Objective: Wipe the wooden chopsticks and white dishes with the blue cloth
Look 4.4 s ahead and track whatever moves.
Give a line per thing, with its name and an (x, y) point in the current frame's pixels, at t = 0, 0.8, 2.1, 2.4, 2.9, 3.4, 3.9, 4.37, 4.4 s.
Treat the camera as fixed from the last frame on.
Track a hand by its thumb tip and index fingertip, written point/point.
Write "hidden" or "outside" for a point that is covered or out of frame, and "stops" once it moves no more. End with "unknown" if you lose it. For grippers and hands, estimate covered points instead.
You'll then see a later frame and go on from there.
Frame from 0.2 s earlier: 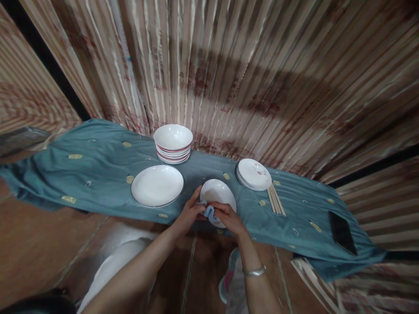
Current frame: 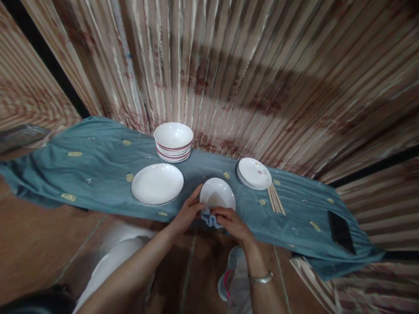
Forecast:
blue cloth: (211, 219) (226, 200) (208, 216) (217, 217) (212, 190) (203, 214) (219, 221) (223, 196) (223, 197)
right hand: (215, 219)/(207, 222) (231, 205)/(225, 202) (212, 215)/(205, 217) (222, 212)/(217, 215) (217, 199)/(211, 190) (209, 215)/(198, 211) (225, 217)/(221, 221) (228, 203)/(222, 199) (228, 203)/(222, 197)

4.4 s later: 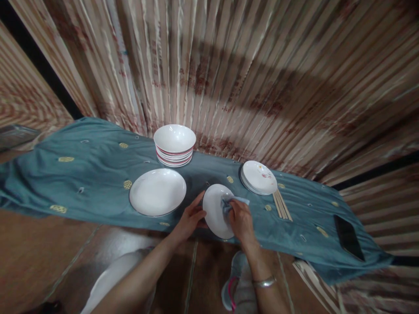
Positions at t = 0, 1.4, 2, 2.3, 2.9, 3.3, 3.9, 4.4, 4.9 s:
white plate: (219, 210) (221, 209) (223, 209) (220, 207) (220, 207) (221, 207) (232, 216) (233, 217) (225, 209)
blue cloth: (228, 203) (212, 224) (237, 218) (239, 211) (250, 211) (253, 208) (242, 197) (239, 192) (236, 198)
left hand: (208, 212)/(204, 193) (208, 208)/(203, 192) (209, 208)/(204, 191) (204, 206)/(202, 191) (219, 236)/(222, 221) (221, 228)/(228, 229) (228, 216)/(225, 211) (230, 217)/(227, 211) (217, 208)/(216, 204)
right hand: (234, 210)/(227, 203) (220, 231)/(210, 229) (240, 222)/(233, 221) (247, 215)/(239, 211) (254, 211)/(250, 212) (256, 209)/(255, 210) (248, 210)/(244, 195) (244, 208)/(245, 189) (238, 206)/(239, 193)

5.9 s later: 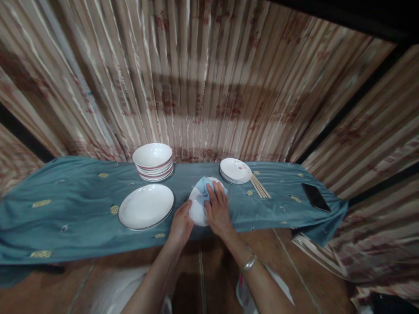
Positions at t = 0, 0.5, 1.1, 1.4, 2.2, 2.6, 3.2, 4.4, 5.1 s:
blue cloth: (206, 188) (217, 197) (191, 208) (189, 197) (214, 184) (214, 186) (213, 200) (192, 183) (217, 182)
left hand: (194, 201)/(198, 199) (189, 199)/(194, 198) (189, 201)/(189, 201) (190, 202)/(192, 199) stops
right hand: (208, 202)/(208, 185) (217, 205)/(221, 193) (195, 225)/(195, 206) (192, 212)/(190, 195) (216, 184)/(213, 180) (217, 188)/(214, 184) (212, 213)/(217, 201) (191, 193)/(189, 182) (217, 182)/(215, 181)

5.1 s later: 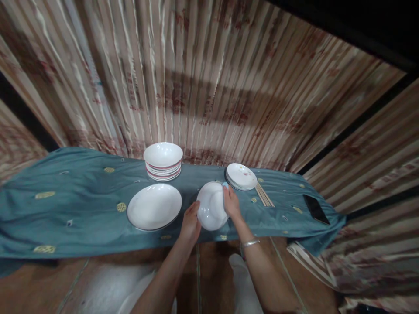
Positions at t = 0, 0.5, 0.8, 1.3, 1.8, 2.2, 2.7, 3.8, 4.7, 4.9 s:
white plate: (213, 206) (210, 203) (210, 203) (208, 202) (208, 201) (210, 201) (209, 201) (220, 200) (216, 207) (215, 207)
blue cloth: (225, 186) (225, 199) (224, 206) (209, 213) (197, 208) (199, 195) (212, 186) hidden (221, 201) (219, 201)
left hand: (202, 201)/(203, 203) (198, 197)/(202, 198) (197, 198)/(201, 198) (195, 199)/(199, 197) (189, 195)/(195, 198) (194, 195)/(200, 193) (200, 198)/(201, 199) (224, 212)/(226, 210) (212, 217)/(210, 202) (202, 213)/(193, 200)
right hand: (225, 187)/(222, 185) (224, 206)/(227, 198) (219, 214)/(225, 204) (206, 232)/(211, 214) (205, 224)/(194, 209) (202, 206)/(201, 190) (210, 197)/(215, 184) (223, 210)/(218, 206) (224, 209)/(224, 200) (225, 212)/(221, 207)

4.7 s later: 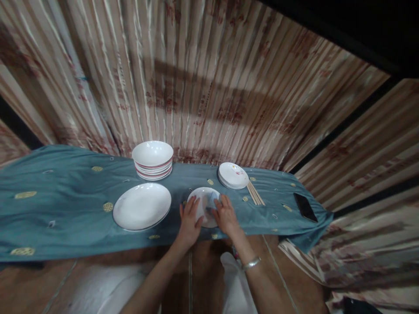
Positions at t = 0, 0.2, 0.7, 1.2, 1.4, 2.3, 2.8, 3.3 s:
white plate: (206, 207) (206, 207) (208, 207) (208, 207) (208, 206) (210, 204) (211, 202) (214, 188)
blue cloth: (212, 201) (210, 200) (208, 189) (192, 207) (197, 219) (204, 193) (198, 207) (244, 211)
left hand: (202, 217)/(200, 201) (192, 213)/(184, 199) (193, 218)/(190, 200) (194, 218)/(193, 200) (193, 218)/(196, 203) (199, 210)/(192, 196) (202, 209)/(194, 194) (208, 195)/(196, 187)
right hand: (215, 209)/(215, 200) (215, 212)/(212, 206) (210, 197)/(207, 192) (192, 206)/(187, 206) (198, 217)/(191, 218) (209, 199)/(204, 195) (206, 211)/(198, 211) (243, 199)/(239, 205)

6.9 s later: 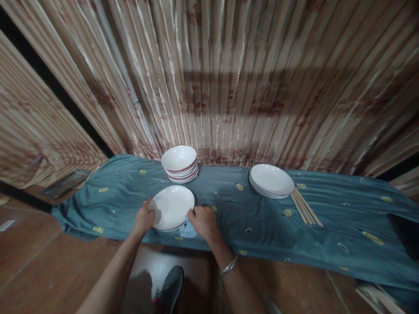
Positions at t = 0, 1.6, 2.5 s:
blue cloth: (189, 229) (262, 232) (236, 215)
white plate: (171, 208) (230, 209) (240, 221)
left hand: (154, 210)/(155, 199) (218, 215)/(217, 212) (226, 224)/(222, 210)
right hand: (192, 210)/(194, 215) (263, 205)/(263, 220) (244, 218)/(236, 210)

